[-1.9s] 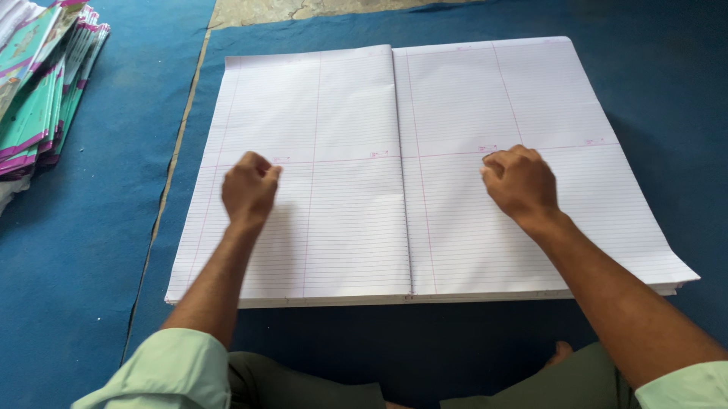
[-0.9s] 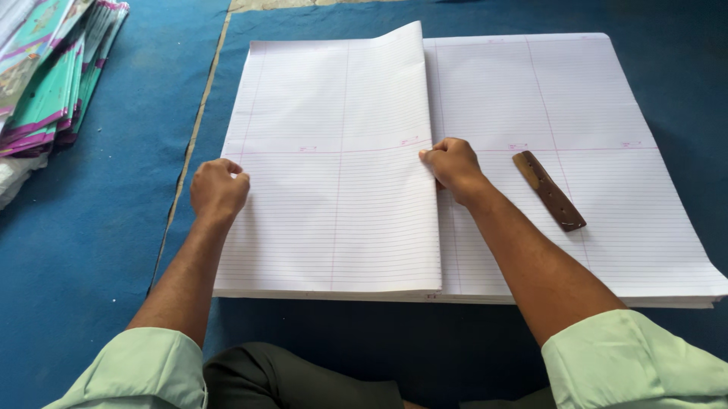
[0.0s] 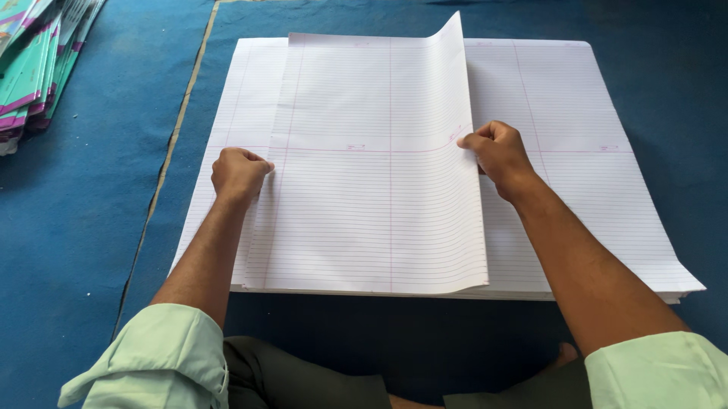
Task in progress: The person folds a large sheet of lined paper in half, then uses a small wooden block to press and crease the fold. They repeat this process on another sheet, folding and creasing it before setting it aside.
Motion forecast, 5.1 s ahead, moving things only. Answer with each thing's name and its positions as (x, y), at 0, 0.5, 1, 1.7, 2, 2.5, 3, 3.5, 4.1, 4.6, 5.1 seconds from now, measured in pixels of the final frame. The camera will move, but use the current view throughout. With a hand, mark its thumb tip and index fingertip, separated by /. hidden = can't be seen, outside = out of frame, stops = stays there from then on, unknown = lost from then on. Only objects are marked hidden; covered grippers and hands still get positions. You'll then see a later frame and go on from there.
folded bundle of lined paper: (387, 152) (359, 148) (343, 148) (312, 151) stops
right hand: (460, 138)/(468, 142) (404, 146)/(394, 138) (367, 170)/(388, 129) (311, 176)/(334, 138) (303, 175)/(327, 138) (327, 160)/(341, 129) (323, 166)/(341, 131) (322, 168)/(340, 133) unknown

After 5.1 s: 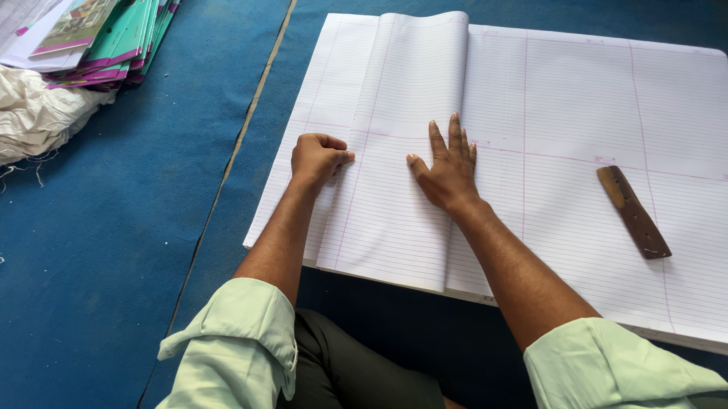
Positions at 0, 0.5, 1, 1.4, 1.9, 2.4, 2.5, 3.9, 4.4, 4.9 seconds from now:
folded bundle of lined paper: (399, 141) (401, 141) (402, 140) (404, 140) (409, 136) stops
flat brown wooden block: (634, 211) (634, 211) (634, 211) (634, 211) (634, 211) (634, 211) (634, 211) (460, 166) (462, 157) (465, 106)
left hand: (353, 154)/(345, 148) (354, 155)/(346, 148) (353, 158)/(345, 132) (370, 157)/(373, 151) (406, 185)/(399, 131) (406, 184)/(402, 128) (405, 184)/(402, 128) (407, 186)/(410, 127) (406, 185)/(409, 119) (405, 183)/(407, 119)
right hand: (409, 157)/(433, 120) (409, 161)/(434, 123) (407, 162)/(429, 126) (408, 162)/(431, 126) (438, 141)/(450, 122) (556, 160)/(576, 158) (576, 177)/(607, 155) (462, 173)/(444, 144) (466, 165)/(454, 138) (466, 114)/(459, 90)

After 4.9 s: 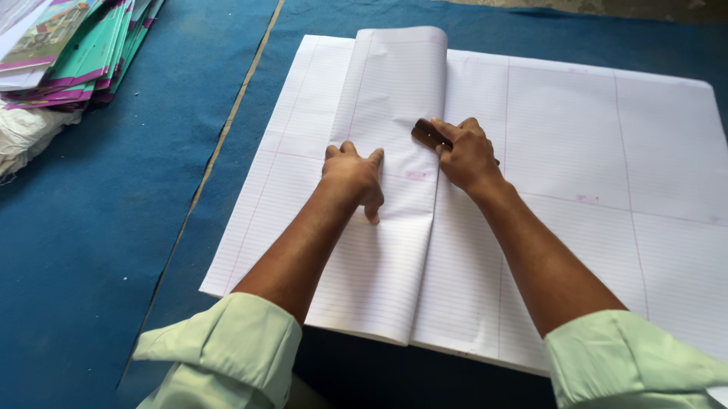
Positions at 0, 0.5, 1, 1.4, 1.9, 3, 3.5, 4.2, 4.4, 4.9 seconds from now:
flat brown wooden block: (439, 140) (445, 90) (445, 60) (444, 54) (440, 86) (431, 207) (433, 290) (449, 367) (457, 359) (702, 277)
left hand: (373, 224)/(377, 152) (372, 222)/(376, 148) (368, 219)/(374, 146) (365, 221)/(373, 148) (368, 225)/(374, 151) (380, 226)/(353, 166) (384, 227)/(356, 170) (386, 230)/(358, 172) (389, 229)/(360, 175) (383, 228)/(375, 199)
right hand: (440, 148)/(433, 121) (442, 99)/(441, 72) (446, 71)/(452, 46) (445, 67)/(453, 41) (442, 99)/(438, 77) (433, 208)/(418, 181) (433, 282)/(409, 258) (444, 347)/(409, 329) (453, 338)/(416, 316) (667, 251)/(653, 218)

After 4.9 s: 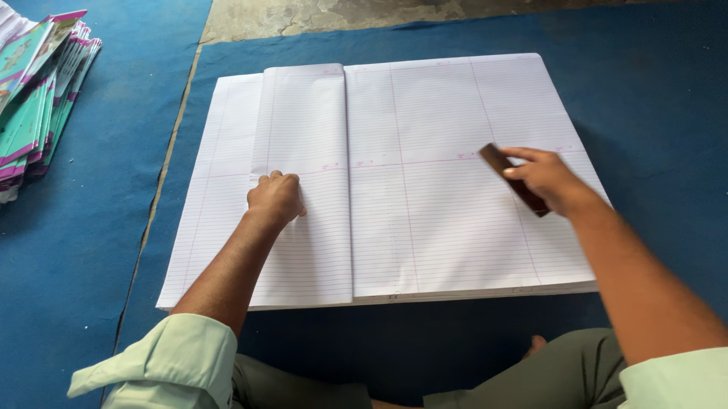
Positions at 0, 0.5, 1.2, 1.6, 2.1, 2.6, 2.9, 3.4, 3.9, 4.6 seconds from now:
folded bundle of lined paper: (303, 173) (304, 173) (304, 173) (302, 174) (300, 178) (293, 175) (300, 168) (318, 126) (306, 164) (281, 168)
flat brown wooden block: (513, 180) (618, 197) hidden hidden hidden hidden hidden hidden hidden hidden
left hand: (305, 214)/(295, 193) (308, 214)/(298, 196) (307, 210)/(305, 192) (365, 203)/(330, 180) (352, 207)/(326, 179) (336, 188)/(335, 187) (332, 165)/(334, 172) (288, 99)/(289, 97) (263, 163)/(269, 169) (247, 193)/(241, 191)
right hand: (507, 174)/(497, 154) (621, 187)/(614, 172) (626, 227)/(624, 217) (605, 158)/(611, 146) (424, 164)/(425, 155) (382, 181)/(382, 174) (369, 175)/(370, 179) (353, 147)/(353, 160) (334, 179)/(342, 184) (305, 193)/(321, 177)

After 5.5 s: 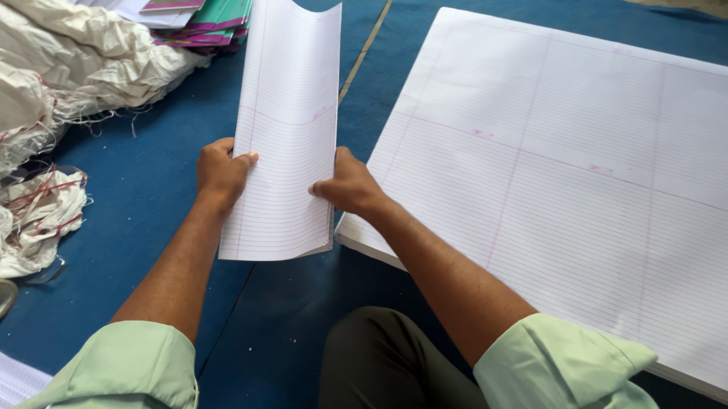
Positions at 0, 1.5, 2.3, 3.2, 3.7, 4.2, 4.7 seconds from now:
folded bundle of lined paper: (287, 131) (274, 159) stops
bunch of large unfolded lined sheets: (520, 149) (520, 149) (520, 149) (520, 149) (520, 149) (520, 149) (670, 194)
left hand: (254, 155)/(250, 148) (286, 151)/(284, 151) (534, 193)/(529, 183) outside outside outside outside
right hand: (310, 185)/(329, 163) (361, 145)/(360, 149) (554, 213)/(555, 217) outside outside outside outside

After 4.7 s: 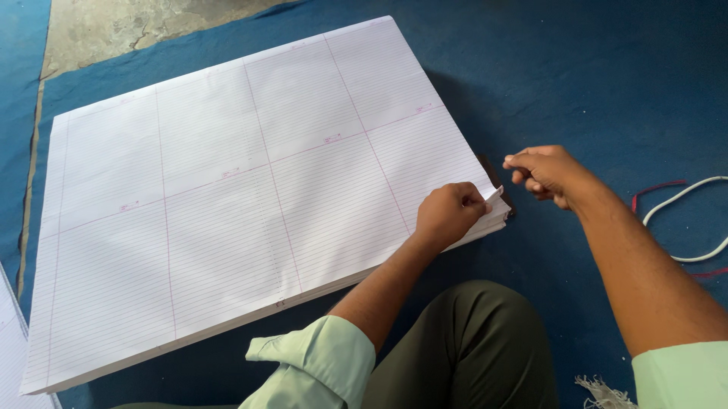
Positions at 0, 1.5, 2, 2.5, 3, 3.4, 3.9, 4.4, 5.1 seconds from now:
left hand: (489, 207)/(479, 209) (421, 133)/(418, 137) (425, 134)/(423, 136) (409, 135)/(408, 142) (393, 135)/(399, 136) (373, 126)/(393, 131) (351, 119)/(381, 123) (345, 117)/(379, 119) (371, 107)/(378, 110)
right hand: (506, 156)/(506, 170) (501, 198)/(507, 213) (499, 198)/(508, 214) (489, 190)/(509, 210) (459, 216)/(482, 231) (476, 221)/(497, 227) (472, 228)/(494, 234) (472, 226)/(495, 235) (463, 229)/(484, 237)

